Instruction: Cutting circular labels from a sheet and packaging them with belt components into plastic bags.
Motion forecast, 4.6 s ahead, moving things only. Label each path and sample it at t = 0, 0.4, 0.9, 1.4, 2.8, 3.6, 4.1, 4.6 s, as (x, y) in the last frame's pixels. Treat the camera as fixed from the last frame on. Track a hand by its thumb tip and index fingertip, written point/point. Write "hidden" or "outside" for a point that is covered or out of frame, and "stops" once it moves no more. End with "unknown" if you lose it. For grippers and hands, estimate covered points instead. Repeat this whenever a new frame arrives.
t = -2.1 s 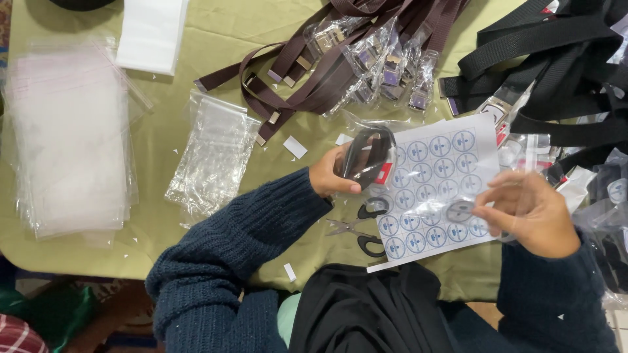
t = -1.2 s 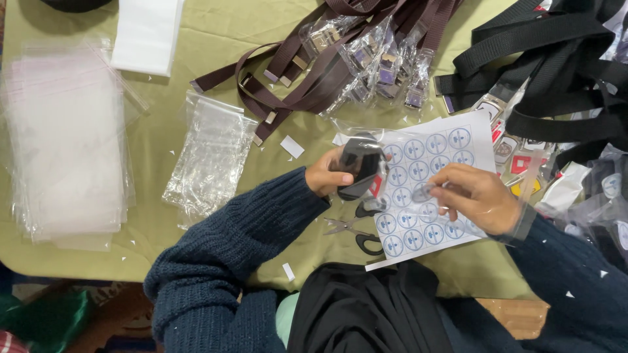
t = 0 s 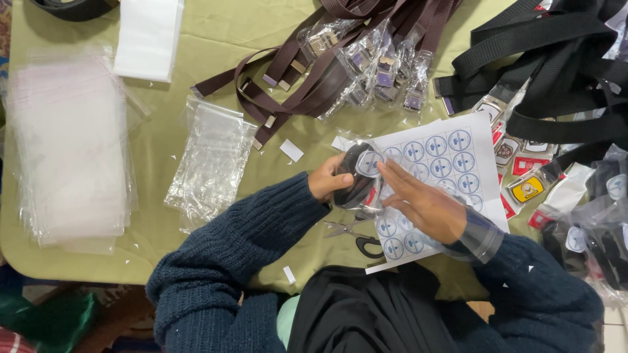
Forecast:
rolled black belt in clear plastic bag: (359, 178) (360, 178) (360, 178) (349, 116) (398, 129) (389, 134) stops
round blue and white label: (369, 164) (363, 163) (362, 162) (322, 103) (395, 137) (390, 143) (391, 141) (388, 147)
left hand: (361, 178)/(369, 158) (369, 181)/(369, 169) (366, 172)/(369, 161) (333, 114)/(349, 96) (365, 122)/(388, 102) (361, 105)/(371, 98) (356, 100)/(355, 95) (358, 98)/(357, 98)
right hand: (395, 201)/(377, 163) (391, 199)/(371, 160) (394, 199)/(371, 164) (515, 127)/(512, 118) (450, 119)/(417, 112) (442, 117)/(425, 117) (434, 115)/(437, 105) (437, 115)/(449, 102)

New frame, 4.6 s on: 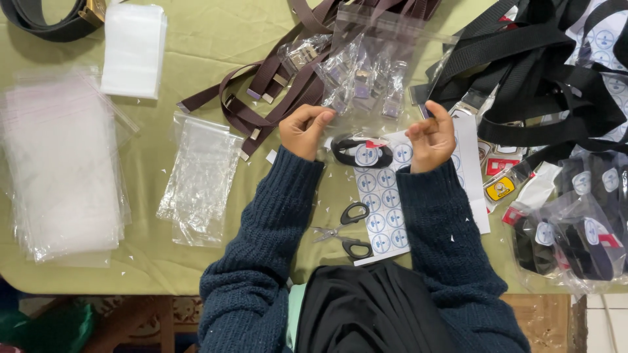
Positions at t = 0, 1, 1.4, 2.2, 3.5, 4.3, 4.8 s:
rolled black belt in clear plastic bag: (365, 145) (375, 142) (391, 159) (399, 148) (374, 116) (380, 122) (380, 133)
round blue and white label: (367, 155) (379, 154) (397, 167) (412, 152) (381, 121) (388, 129) (386, 141)
left hand: (336, 111)/(335, 111) (346, 129)/(338, 133) (362, 143)/(344, 127) (378, 163)/(372, 144) (350, 127)/(348, 106) (357, 140)/(356, 104) (356, 147)/(360, 114)
right hand: (412, 123)/(424, 110) (434, 140)/(427, 138) (461, 144)/(449, 141) (477, 129)/(460, 139) (423, 123)/(430, 117) (417, 141)/(410, 123) (437, 130)/(423, 127)

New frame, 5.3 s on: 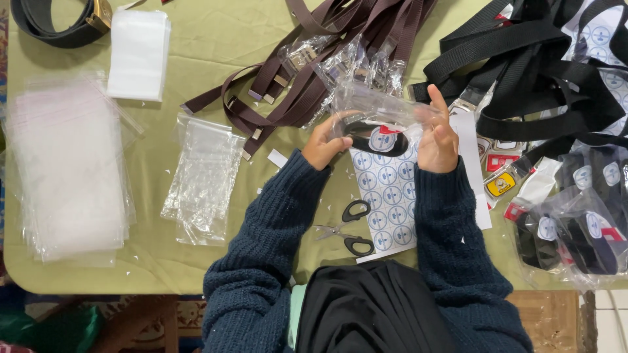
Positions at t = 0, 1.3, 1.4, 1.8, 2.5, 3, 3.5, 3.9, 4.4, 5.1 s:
rolled black belt in clear plastic bag: (378, 131) (381, 131) (384, 132) (584, 181) (513, 239) (508, 251) stops
round blue and white label: (383, 138) (383, 139) (386, 141) (599, 196) (511, 257) (504, 254) stops
sheet of round blue labels: (406, 186) (406, 186) (406, 186) (406, 186) (422, 184) (390, 151) (356, 114) (361, 113) (356, 119) (351, 112)
black webbing belt with red buckle: hidden hidden hidden hidden hidden hidden (472, 100) (472, 100) (470, 105) (392, 111)
left hand: (356, 142)/(359, 112) (355, 147)/(359, 118) (357, 149)/(362, 121) (348, 128)/(360, 122) (376, 184)/(381, 138) (337, 142)/(350, 121) (288, 123)/(294, 79) (279, 124)/(317, 89) (350, 133)/(347, 97) (385, 161)/(394, 128)
right hand: (438, 126)/(414, 116) (396, 146)/(426, 102) (400, 145)/(434, 102) (598, 198)/(602, 202) (523, 277)/(548, 282) (528, 279)/(572, 309) unknown

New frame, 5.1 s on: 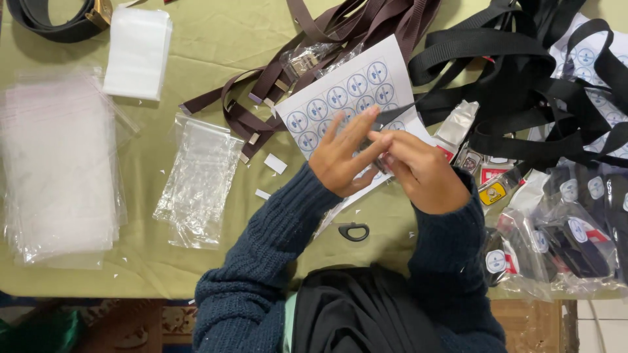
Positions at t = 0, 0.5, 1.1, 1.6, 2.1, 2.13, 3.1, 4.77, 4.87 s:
black webbing belt with red buckle: (392, 118) (357, 149) (321, 141) (354, 131) (372, 165) (368, 164) (350, 142) (338, 147) (338, 147)
left hand: (382, 166)/(393, 135) (247, 151)/(290, 115) (105, 173)/(109, 139) (213, 179)/(248, 136) (298, 173)/(338, 177) (288, 169)/(334, 175) (108, 159)/(118, 127) (78, 152)/(85, 146) (83, 153)/(82, 172)
right hand: (387, 152)/(370, 143) (381, 148)/(397, 149) (499, 122)/(495, 142) (462, 126)/(451, 154) (385, 124)/(395, 161) (383, 126)/(395, 160) (611, 119)/(542, 149) unknown

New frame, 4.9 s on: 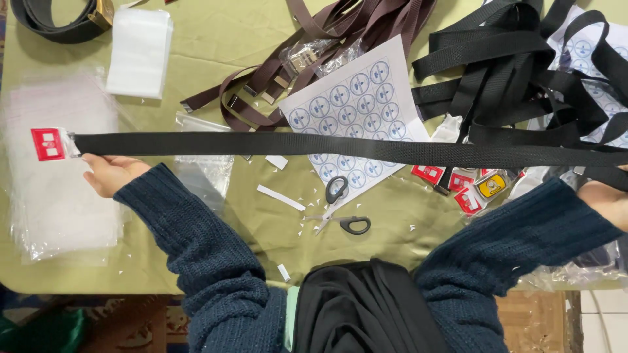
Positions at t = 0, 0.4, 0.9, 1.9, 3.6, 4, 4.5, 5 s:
black webbing belt with red buckle: (339, 146) (348, 162) (348, 149) (315, 154) (336, 137) (298, 125) (267, 103) (233, 127)
left hand: (85, 155)/(84, 175) (122, 154)/(83, 161) (148, 115)/(76, 112) (390, 186)/(378, 174) (245, 107)/(247, 113) (150, 123)/(158, 118) (180, 93)/(178, 96) (360, 135)/(358, 111)

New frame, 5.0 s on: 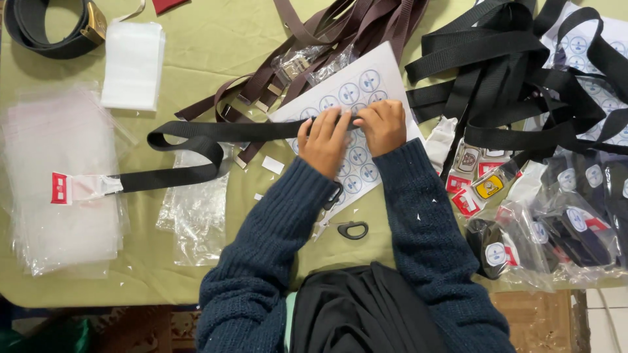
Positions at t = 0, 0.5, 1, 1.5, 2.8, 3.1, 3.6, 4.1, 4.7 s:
black webbing belt with red buckle: (226, 131) (213, 146) (215, 144) (214, 141) (234, 143) (236, 141) (244, 143) (258, 142) (265, 163)
left hand: (353, 135)/(350, 111) (338, 128)/(329, 129) (340, 132)/(332, 131) (346, 137)/(339, 137) (353, 143)/(344, 136) (349, 138)/(347, 131) (363, 157)/(360, 145) (354, 145)/(344, 134) (352, 142)/(341, 135)
right hand: (353, 120)/(360, 116) (366, 121)/(361, 116) (369, 137)/(373, 125) (370, 151)/(360, 143) (375, 138)/(380, 120) (375, 142)/(376, 129) (357, 169)/(351, 163) (359, 168)/(362, 161) (369, 158)/(373, 150)

